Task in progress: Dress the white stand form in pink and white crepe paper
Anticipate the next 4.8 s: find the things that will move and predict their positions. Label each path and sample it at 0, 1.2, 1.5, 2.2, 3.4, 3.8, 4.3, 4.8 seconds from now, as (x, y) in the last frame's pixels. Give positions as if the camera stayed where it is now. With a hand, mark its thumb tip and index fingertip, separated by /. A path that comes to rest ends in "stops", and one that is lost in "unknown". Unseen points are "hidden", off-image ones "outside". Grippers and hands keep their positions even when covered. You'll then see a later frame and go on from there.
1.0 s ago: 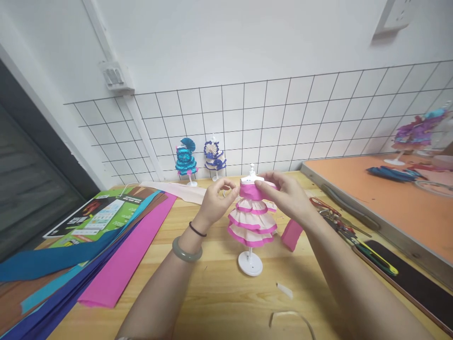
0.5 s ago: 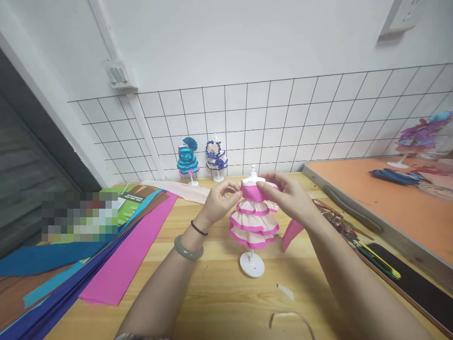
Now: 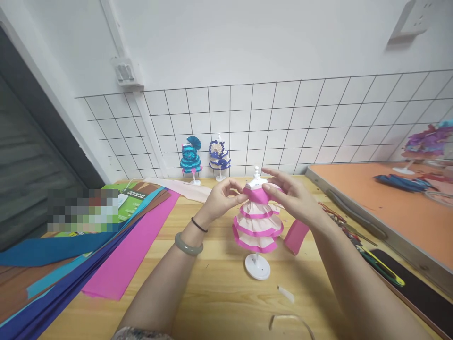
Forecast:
pink crepe paper strip with pale edge: (294, 227) (294, 226) (296, 224) (294, 221) (302, 243) (299, 243) (290, 236) (289, 235)
left hand: (248, 197)/(242, 191) (249, 197)/(247, 187) (252, 193)/(248, 186) (247, 192)/(246, 188) (253, 193)/(253, 189) stops
right hand: (266, 186)/(261, 170) (266, 187)/(260, 170) (265, 187)/(260, 170) (268, 190)/(266, 196) (265, 195)/(260, 199) (261, 196)/(256, 199) (261, 195)/(258, 197) (264, 195)/(257, 201)

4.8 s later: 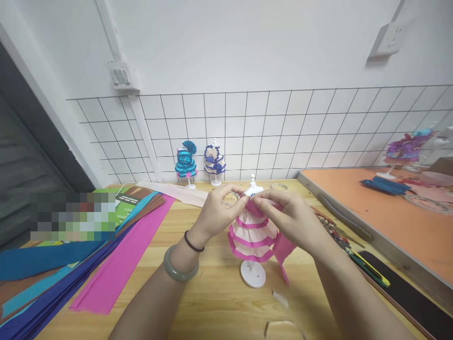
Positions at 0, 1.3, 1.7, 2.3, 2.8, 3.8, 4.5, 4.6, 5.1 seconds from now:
pink crepe paper strip with pale edge: (282, 240) (285, 244) (285, 244) (288, 245) (294, 247) (292, 243) (289, 234) (290, 232) (287, 238)
right hand: (258, 200)/(251, 206) (256, 199)/(254, 198) (256, 199)/(252, 199) (256, 200)/(252, 197) (262, 202)/(259, 208) (262, 200)/(260, 206) (262, 198)/(262, 189) (262, 198)/(259, 192) (259, 200)/(259, 198)

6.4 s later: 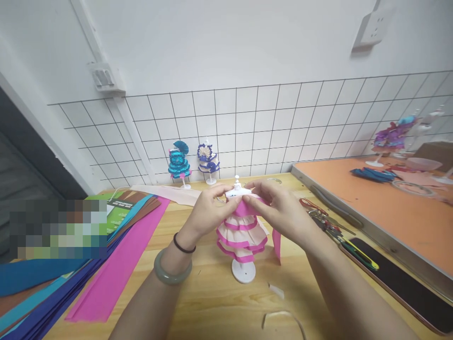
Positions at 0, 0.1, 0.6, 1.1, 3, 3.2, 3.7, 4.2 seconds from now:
white dress form with tiered pink and white skirt: (241, 231) (241, 230) (224, 225) (221, 218) (217, 215) (216, 216) (221, 224) (228, 245)
pink crepe paper strip with pale edge: (276, 234) (275, 233) (239, 194) (244, 203) (242, 205) (242, 205) (239, 202) (230, 197)
yellow-green thread snips with black blades: (357, 251) (357, 251) (357, 251) (357, 251) (344, 242) (343, 243) (265, 247) (253, 231)
left hand: (241, 198)/(242, 194) (238, 196)/(238, 194) (220, 188)/(218, 188) (216, 186)/(213, 181) (212, 187)/(210, 178) (210, 189)/(210, 181) (212, 185)/(211, 181) (217, 190)/(213, 197)
right hand: (247, 197)/(246, 191) (247, 194)/(244, 182) (229, 210)/(234, 222) (245, 196)/(248, 200) (348, 246)/(347, 244) (341, 246)/(337, 245) (259, 251)/(260, 254) (259, 220)/(271, 257)

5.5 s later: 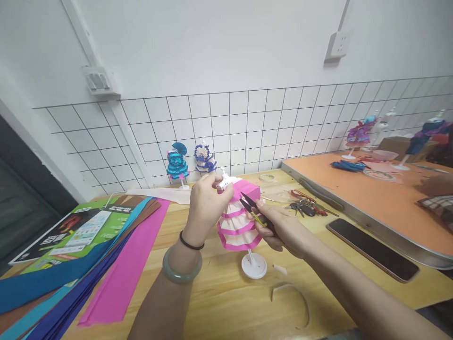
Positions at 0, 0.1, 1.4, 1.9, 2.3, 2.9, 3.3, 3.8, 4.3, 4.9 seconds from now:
yellow-green thread snips with black blades: (256, 212) (257, 211) (254, 207) stops
right hand: (256, 201)/(262, 221) (256, 200)/(260, 219) (252, 197)/(262, 217) (252, 197)/(260, 216) (253, 197)/(260, 217) (253, 194)/(259, 214) (251, 193)/(255, 211) (250, 194)/(260, 214) (251, 195)/(255, 213) (253, 194)/(256, 214)

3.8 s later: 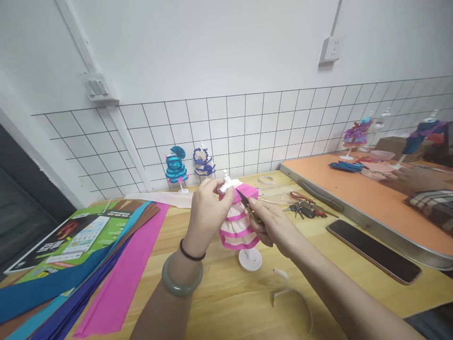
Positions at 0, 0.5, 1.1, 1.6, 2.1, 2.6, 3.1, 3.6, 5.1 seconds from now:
white dress form with tiered pink and white skirt: (238, 223) (238, 225) (239, 226) (229, 219) (231, 239) (239, 251) (240, 257) (228, 252) (233, 253)
pink crepe paper strip with pale edge: (248, 193) (248, 193) (248, 191) (246, 200) (252, 215) (281, 236) (289, 250) (285, 264) (283, 284)
yellow-green thread snips with black blades: (251, 208) (251, 209) (252, 207) (274, 208) (271, 195) (299, 210) (314, 229) (308, 242) (289, 222)
left hand: (231, 188)/(230, 184) (230, 188)/(230, 185) (230, 187)/(230, 184) (223, 186)/(226, 182) (235, 199)/(236, 179) (255, 210)/(256, 193) (261, 217)/(261, 194) (254, 224)/(263, 201) (267, 239)/(277, 213)
right hand: (248, 197)/(258, 217) (249, 198)/(253, 217) (251, 198)/(254, 218) (272, 203)/(271, 218) (257, 208)/(262, 207) (284, 222)/(293, 223) (298, 246)/(311, 243) (290, 255)/(295, 256) (272, 229)/(280, 232)

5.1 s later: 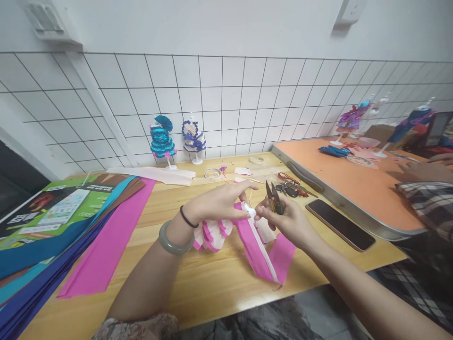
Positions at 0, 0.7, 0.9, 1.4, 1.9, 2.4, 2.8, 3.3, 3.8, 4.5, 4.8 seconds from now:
white dress form with tiered pink and white skirt: (216, 227) (245, 146) (232, 145) (222, 152) (216, 154) (223, 155) (228, 174) (231, 184) stops
pink crepe paper strip with pale edge: (260, 253) (267, 202) (257, 201) (249, 200) (246, 202) (249, 201) (254, 212) (255, 222) stops
yellow-green thread snips with black blades: (274, 199) (326, 174) (303, 179) (296, 173) (290, 172) (299, 167) (293, 172) (286, 180) (280, 184) (278, 194) (274, 191)
left hand: (250, 215)/(263, 190) (263, 190)/(260, 179) (260, 186)/(259, 169) (251, 180)/(253, 166) (242, 171)/(244, 165) (251, 179)/(259, 179) (261, 192)/(265, 191) (259, 194)/(265, 194) (254, 195)/(259, 191) (260, 200)/(260, 193) (259, 199)/(258, 193)
right hand: (257, 205)/(263, 208) (298, 168)/(309, 172) (281, 172)/(291, 177) (272, 168)/(283, 174) (266, 169)/(278, 174) (274, 164)/(285, 169) (273, 173)/(280, 175) (270, 182)/(278, 185) (266, 186)/(269, 187) (277, 193)/(280, 201) (277, 197)/(274, 189)

